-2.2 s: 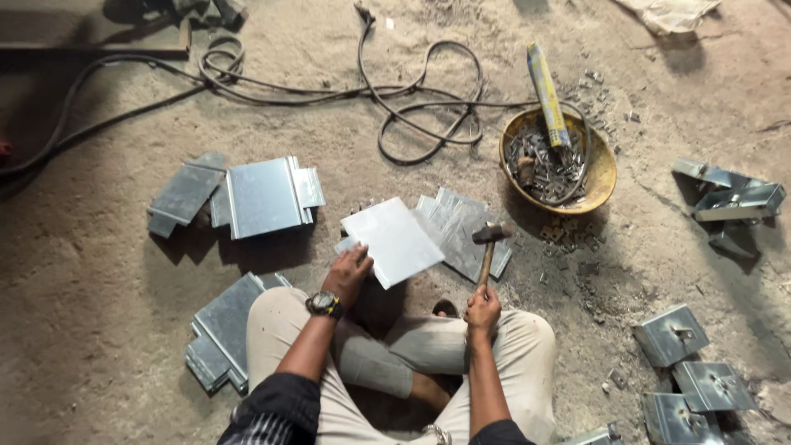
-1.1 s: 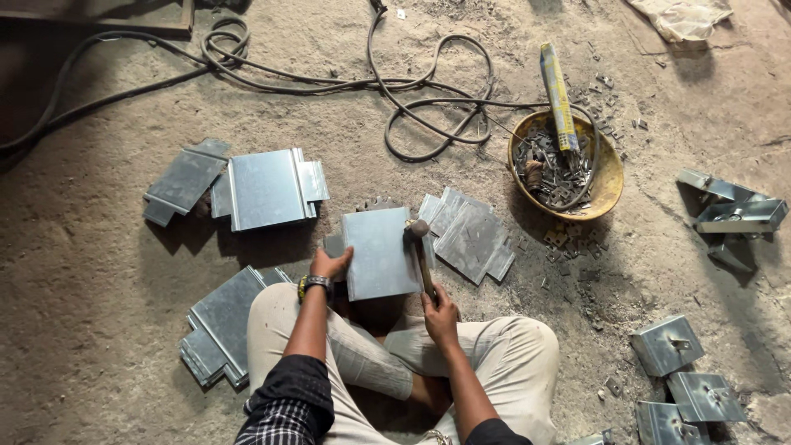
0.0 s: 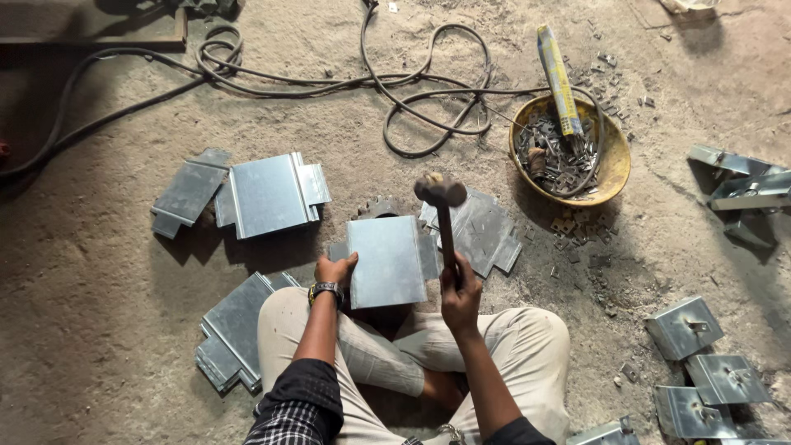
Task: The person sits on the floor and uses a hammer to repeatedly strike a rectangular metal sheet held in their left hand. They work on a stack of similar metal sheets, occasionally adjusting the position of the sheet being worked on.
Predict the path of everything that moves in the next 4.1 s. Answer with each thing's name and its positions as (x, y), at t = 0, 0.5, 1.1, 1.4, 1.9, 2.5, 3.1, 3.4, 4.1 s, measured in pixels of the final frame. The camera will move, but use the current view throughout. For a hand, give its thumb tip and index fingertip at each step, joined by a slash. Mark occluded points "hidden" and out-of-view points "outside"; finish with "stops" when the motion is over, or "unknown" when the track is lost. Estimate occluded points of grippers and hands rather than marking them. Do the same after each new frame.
hammer with wooden handle: (445, 224) (464, 237) (459, 239) (446, 235) (445, 248) (457, 246) (460, 253) (443, 258) (442, 263)
flat tabbed metal sheet: (386, 261) (384, 255) (380, 240) (381, 235) (382, 236) (378, 228) stops
left hand: (355, 257)/(334, 259) (354, 249)/(337, 252) (354, 237)/(332, 242) (354, 233)/(329, 239) (353, 229)/(335, 232) (351, 221)/(332, 227) (350, 218)/(332, 223) (348, 216)/(332, 220) (355, 218)/(334, 222)
right hand: (444, 271)/(443, 258) (459, 284)/(460, 269) (452, 278)/(456, 260) (452, 281)/(452, 264) (447, 287)/(448, 274) (456, 292)/(459, 275) (462, 300)/(463, 281) (451, 299)/(450, 283) (448, 301)/(450, 289)

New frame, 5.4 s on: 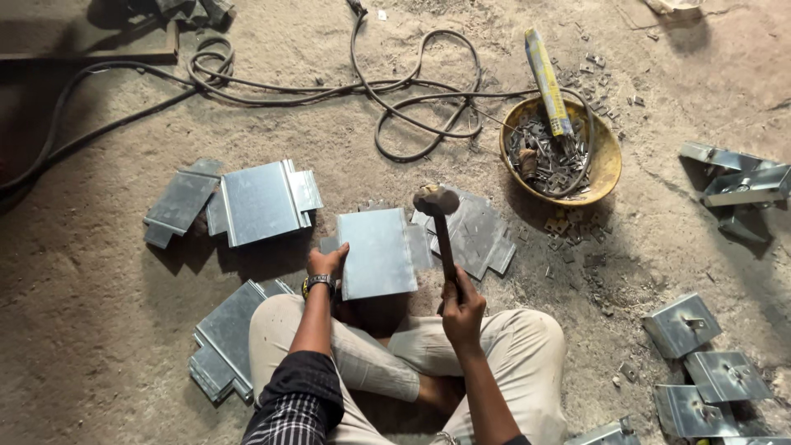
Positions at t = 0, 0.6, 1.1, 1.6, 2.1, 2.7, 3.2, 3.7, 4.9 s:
hammer with wooden handle: (442, 235) (442, 241) (432, 248) (420, 248) (421, 246) (441, 241) (440, 250) (442, 258) (446, 254)
flat tabbed metal sheet: (376, 253) (378, 250) (378, 250) (371, 241) (368, 236) stops
left hand: (349, 244)/(319, 251) (351, 241)/(323, 247) (351, 239)/(323, 245) (345, 233)/(321, 237) (344, 227)/(319, 234) (341, 223)/(318, 231) (340, 224)/(318, 232) (339, 220)/(316, 230) (344, 227)/(314, 235)
right hand: (447, 284)/(448, 265) (442, 282)/(442, 263) (437, 280)/(435, 265) (432, 282)/(433, 264) (430, 284)/(431, 267) (447, 292)/(448, 271) (448, 293)/(449, 270) (441, 301)/(445, 281) (445, 297)/(448, 281)

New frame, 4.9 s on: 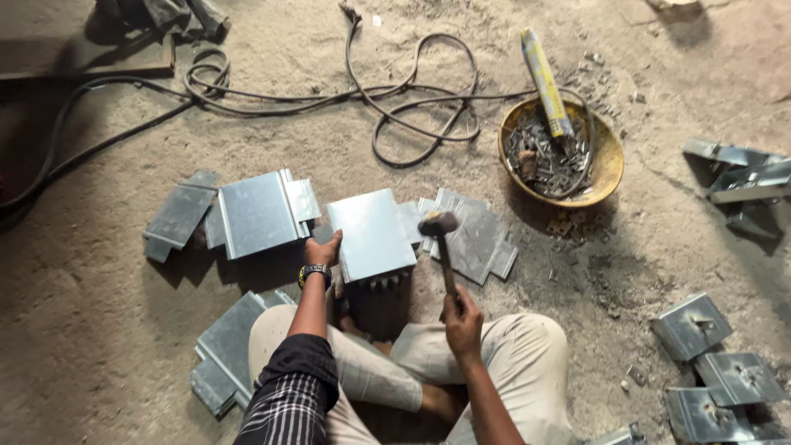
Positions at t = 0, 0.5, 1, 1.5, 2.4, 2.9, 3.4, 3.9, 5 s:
hammer with wooden handle: (445, 255) (418, 250) (424, 243) (421, 231) (416, 243) (420, 247) (433, 255) (435, 251) (435, 262)
flat tabbed metal sheet: (371, 235) (373, 261) (375, 263) (373, 265) (352, 248) (353, 249) (352, 243) (354, 244) (376, 246)
left hand: (344, 230)/(314, 239) (345, 254)/(319, 263) (346, 257)/(320, 265) (346, 260)/(322, 266) (324, 244)/(298, 257) (325, 246)/(305, 259) (321, 238)/(304, 251) (323, 238)/(305, 250) (346, 241)/(322, 247)
right hand: (445, 297)/(448, 282) (426, 284)/(426, 271) (430, 280)/(430, 266) (430, 277)/(432, 254) (428, 274)/(430, 255) (430, 285)/(429, 267) (440, 292)/(438, 279) (444, 294)/(443, 283) (443, 305)/(443, 289)

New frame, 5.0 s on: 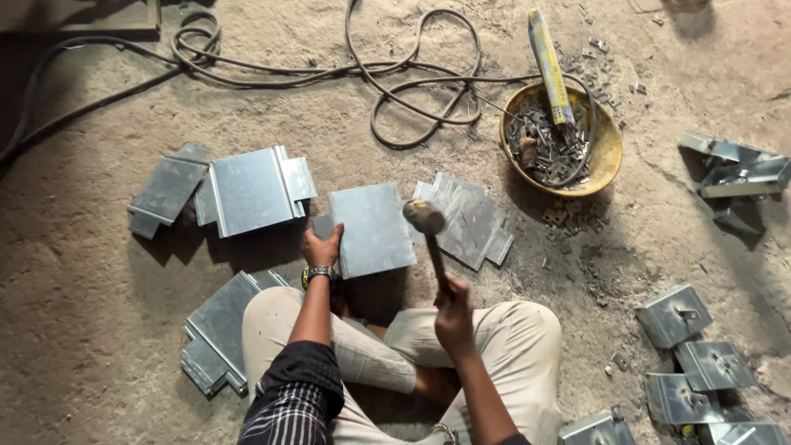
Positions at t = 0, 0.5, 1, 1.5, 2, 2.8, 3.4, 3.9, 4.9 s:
hammer with wooden handle: (434, 247) (433, 245) (422, 246) (434, 248) (469, 241) (456, 247) (431, 250) (442, 249) (494, 233)
flat tabbed metal sheet: (372, 230) (367, 228) (363, 224) (360, 220) (361, 235) (341, 252) (350, 254) (364, 243) (380, 255)
left hand: (342, 224)/(317, 229) (339, 223)/(314, 229) (338, 221)/(316, 228) (328, 220)/(306, 237) (408, 265)/(403, 255) (311, 203)/(290, 227) (287, 210)/(292, 230) (312, 241)/(306, 256) (351, 246)/(315, 243)
right hand: (440, 290)/(441, 275) (444, 286)/(444, 275) (436, 288)/(434, 279) (444, 287)/(445, 280) (468, 282)/(476, 273) (457, 286)/(466, 274) (440, 287)/(450, 274) (443, 288)/(449, 278) (467, 271)/(457, 271)

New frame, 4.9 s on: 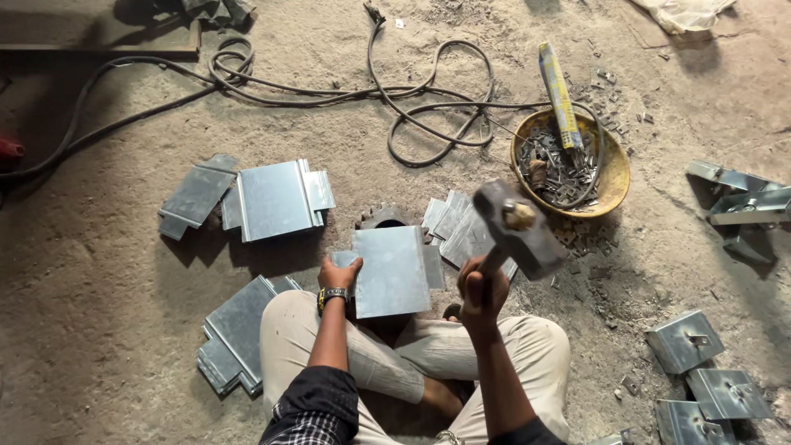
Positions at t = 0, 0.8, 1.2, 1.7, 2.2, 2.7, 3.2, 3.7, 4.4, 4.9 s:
hammer with wooden handle: (502, 247) (443, 239) (497, 245) (514, 248) (456, 242) (455, 243) (434, 253) (437, 261) (471, 256) (464, 259)
flat tabbed metal sheet: (389, 271) (390, 268) (390, 269) (389, 259) (387, 250) (385, 246) (382, 247) (384, 248) (384, 240) (384, 237)
left hand: (362, 260)/(327, 256) (363, 257)/(331, 258) (362, 256)/(330, 256) (360, 248)/(330, 251) (358, 239)/(329, 243) (357, 235)/(328, 241) (355, 232)/(324, 233) (356, 233)/(327, 236) (352, 224)/(324, 231) (350, 220)/(323, 228)
right hand: (475, 281)/(466, 283) (438, 270)/(437, 278) (470, 277)/(464, 283) (484, 289)/(474, 295) (455, 283)/(449, 298) (452, 280)/(446, 297) (438, 290)/(437, 298) (439, 293)/(438, 302) (465, 299)/(455, 306) (458, 298)/(453, 306)

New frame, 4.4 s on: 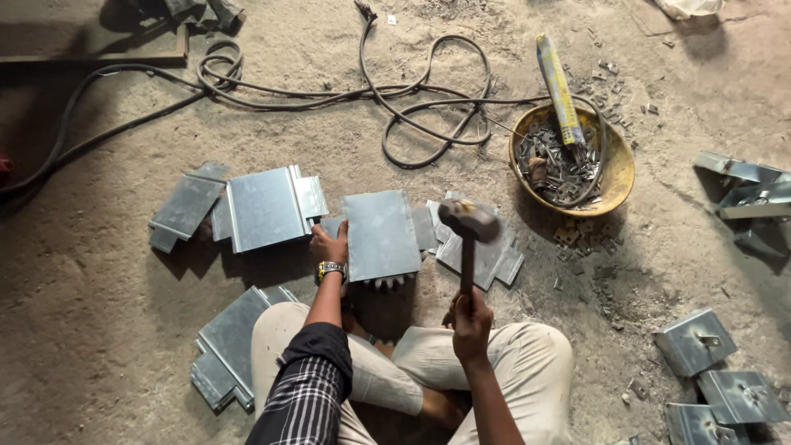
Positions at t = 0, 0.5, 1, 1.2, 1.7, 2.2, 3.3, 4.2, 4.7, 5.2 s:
hammer with wooden handle: (468, 251) (462, 254) (454, 250) (446, 267) (432, 270) (443, 264) (446, 239) (431, 253) (440, 248) (450, 249)
flat tabbed metal sheet: (381, 235) (381, 232) (376, 226) (376, 226) (373, 220) (377, 228) (359, 250) (358, 251) (357, 246) (355, 245)
left hand: (347, 219)/(320, 227) (345, 215)/(318, 224) (340, 210)/(317, 226) (339, 209)/(317, 226) (338, 205)/(317, 223) (339, 212)/(314, 219) (331, 242)/(294, 247) (329, 239)/(297, 248) (327, 237)/(294, 247) (326, 235)/(290, 245)
right hand: (463, 296)/(453, 302) (456, 295)/(451, 302) (453, 296)/(445, 298) (441, 294)/(438, 295) (441, 303)/(437, 310) (450, 305)/(442, 310) (452, 293)/(445, 280) (439, 292)/(435, 281) (446, 294)/(442, 283) (457, 301)/(452, 287)

